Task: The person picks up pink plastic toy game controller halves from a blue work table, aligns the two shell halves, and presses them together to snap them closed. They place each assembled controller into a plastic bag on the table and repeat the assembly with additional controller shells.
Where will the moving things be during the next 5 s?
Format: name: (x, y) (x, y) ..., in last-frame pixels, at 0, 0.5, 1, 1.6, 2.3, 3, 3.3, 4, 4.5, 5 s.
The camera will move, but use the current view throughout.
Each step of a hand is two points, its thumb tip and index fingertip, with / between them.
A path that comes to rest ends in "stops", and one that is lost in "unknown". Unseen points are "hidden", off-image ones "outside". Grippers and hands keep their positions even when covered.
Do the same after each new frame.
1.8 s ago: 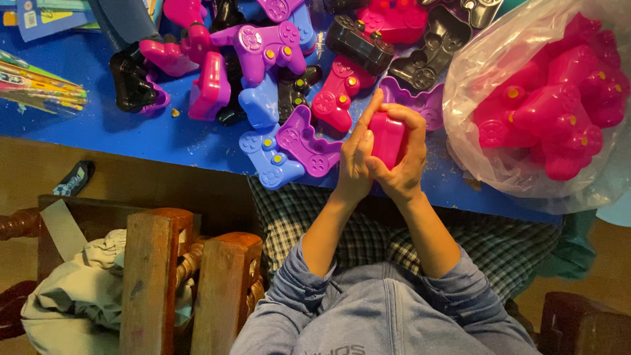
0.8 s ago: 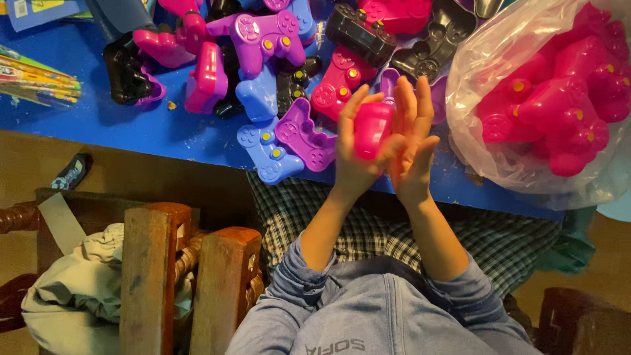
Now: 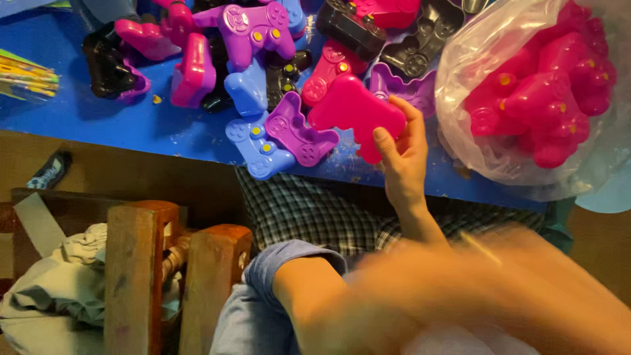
pink toy controller: (357, 113) (360, 115) (359, 115) (375, 128) (391, 136) (386, 132) (394, 120) (423, 127) (584, 73) (593, 48)
right hand: (378, 131)/(393, 101) (383, 132)/(398, 100) (384, 132)/(399, 100) (383, 157)/(407, 111) (376, 174)/(417, 107) (376, 148)/(411, 101) (374, 135)/(411, 92) (420, 147)/(464, 108) (564, 113)/(610, 68) (536, 91)/(557, 65)

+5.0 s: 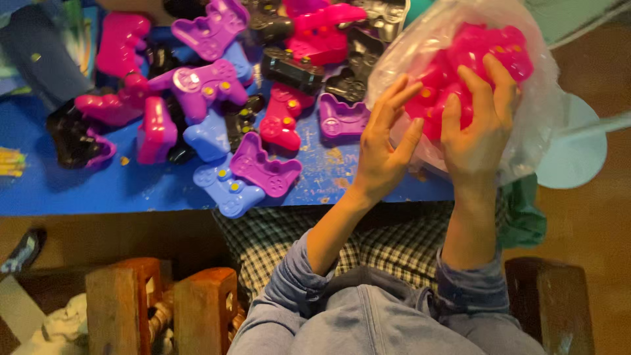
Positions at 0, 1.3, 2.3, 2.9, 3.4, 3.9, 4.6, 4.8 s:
pink controller front shell with yellow buttons: (328, 18) (328, 35) (322, 156) (328, 154) (341, 144) (334, 150) (319, 161) (320, 160)
left hand: (418, 123)/(414, 84) (296, 141)/(300, 129) (279, 166)/(267, 148) (293, 166)/(292, 151) (296, 159)/(294, 143) (268, 144)/(271, 124) (302, 126)/(274, 96) (304, 123)/(280, 91)
right hand: (450, 98)/(459, 75) (357, 12)/outside (334, 177)/(332, 149) (329, 174)/(330, 145) (374, 149)/(352, 133) (362, 161)/(347, 140) (328, 188)/(322, 158) (326, 187)/(322, 157)

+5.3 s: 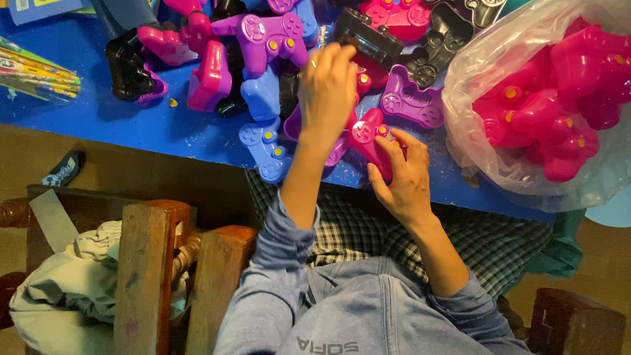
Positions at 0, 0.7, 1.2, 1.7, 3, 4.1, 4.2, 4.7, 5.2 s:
pink controller front shell with yellow buttons: (373, 141) (372, 141) (374, 142) (377, 159) (394, 155) (356, 130) stops
plain pink controller back shell: hidden hidden (365, 8) (395, 99) (438, 137) (419, 147) (418, 145) (406, 156) (380, 148)
blue controller front shell with yellow buttons: (306, 25) (322, 18) (338, 12) (375, 101) (329, 85) stops
purple toy controller with yellow buttons: (271, 40) (246, 36) (293, 46) stops
left hand: (355, 68)/(349, 51) (307, 16)/outside (359, 51)/outside (383, 154)/(365, 94) (393, 164)/(391, 138) (366, 136)/(368, 111) (376, 140)/(368, 109) (355, 139)/(377, 106) (344, 129)/(344, 99)
right hand: (370, 167)/(380, 138) (371, 165)/(378, 136) (373, 163)/(384, 135) (385, 138)/(396, 95) (440, 162)/(452, 122) (453, 141)/(412, 130) (450, 142)/(409, 129) (440, 142)/(403, 134) (425, 141)/(393, 132)

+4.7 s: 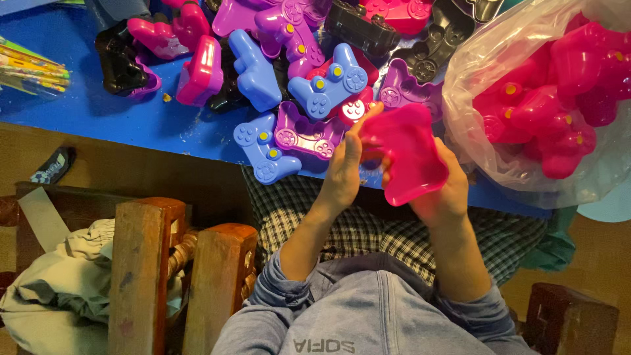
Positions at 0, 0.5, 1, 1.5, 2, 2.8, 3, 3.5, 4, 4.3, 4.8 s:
pink controller front shell with yellow buttons: (361, 112) (361, 112) (361, 112) (370, 123) (384, 117) (411, 111) (416, 112) (407, 122) (401, 130) stops
plain pink controller back shell: (406, 153) (381, 145) (377, 162) (334, 136) (333, 129) (364, 121) (362, 125) (369, 126) (373, 130) stops
left hand: (355, 135)/(377, 102) (344, 125)/(344, 95) (333, 139)/(377, 130) (321, 148)/(331, 121) (334, 143)/(329, 114) (369, 151)/(345, 109) (376, 159)/(346, 109) (379, 170)/(365, 115) (381, 172)/(366, 115) (381, 173)/(368, 117) (384, 175)/(373, 119)
right hand: (440, 139)/(403, 131) (426, 138)/(393, 129) (415, 143)/(401, 121) (367, 158)/(379, 118) (378, 147)/(398, 106) (392, 150)/(431, 103) (386, 162)/(430, 109) (375, 184)/(410, 130) (376, 188)/(408, 134) (377, 189)/(405, 136) (376, 188)/(404, 138)

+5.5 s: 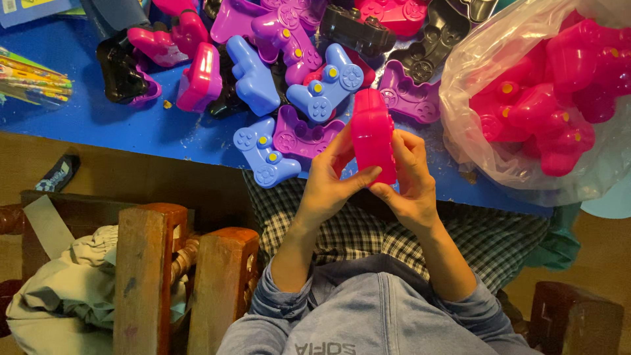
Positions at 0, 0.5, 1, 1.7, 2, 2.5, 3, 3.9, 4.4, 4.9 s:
pink controller front shell with yellow buttons: (382, 136) (385, 136) (378, 139) (391, 149) (396, 155) (389, 146) (398, 145) (400, 135) stops
plain pink controller back shell: (365, 136) (368, 138) (368, 151) (389, 166) (390, 172) (389, 165) (400, 162) (400, 150) stops
left hand: (379, 173)/(362, 116) (384, 177)/(371, 120) (387, 171)/(335, 112) (382, 190)/(375, 139) (388, 193)/(383, 147) (374, 177)/(362, 129) (384, 166)/(394, 130) (383, 167)/(379, 130) (389, 166)/(365, 127) (391, 165)/(371, 114)
right hand: (370, 190)/(393, 135) (375, 191)/(397, 137) (366, 166)/(402, 140) (415, 185)/(413, 132) (413, 187)/(417, 122) (387, 174)/(419, 126) (395, 157)/(423, 127) (393, 160)/(431, 118) (395, 160)/(445, 117) (401, 160)/(435, 114)

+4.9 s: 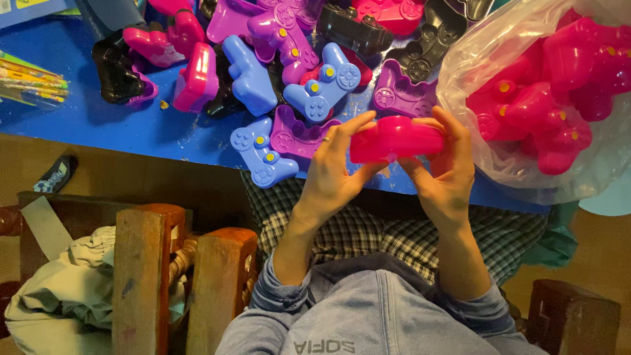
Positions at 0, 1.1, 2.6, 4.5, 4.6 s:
pink controller front shell with yellow buttons: (396, 132) (387, 142) (573, 106) (528, 78) (528, 78)
plain pink controller back shell: (396, 149) (384, 156) (567, 119) hidden hidden
clear plastic bag of pink controllers: (535, 101) (535, 101) (535, 101) (528, 83) (534, 74)
left hand: (388, 165)/(368, 113) (361, 174)/(352, 131) (487, 129)/(494, 92) (437, 40)/outside (443, 44)/outside
right hand: (398, 159)/(432, 113) (383, 175)/(429, 125) (566, 139)/(594, 127) (544, 20)/outside (533, 32)/outside

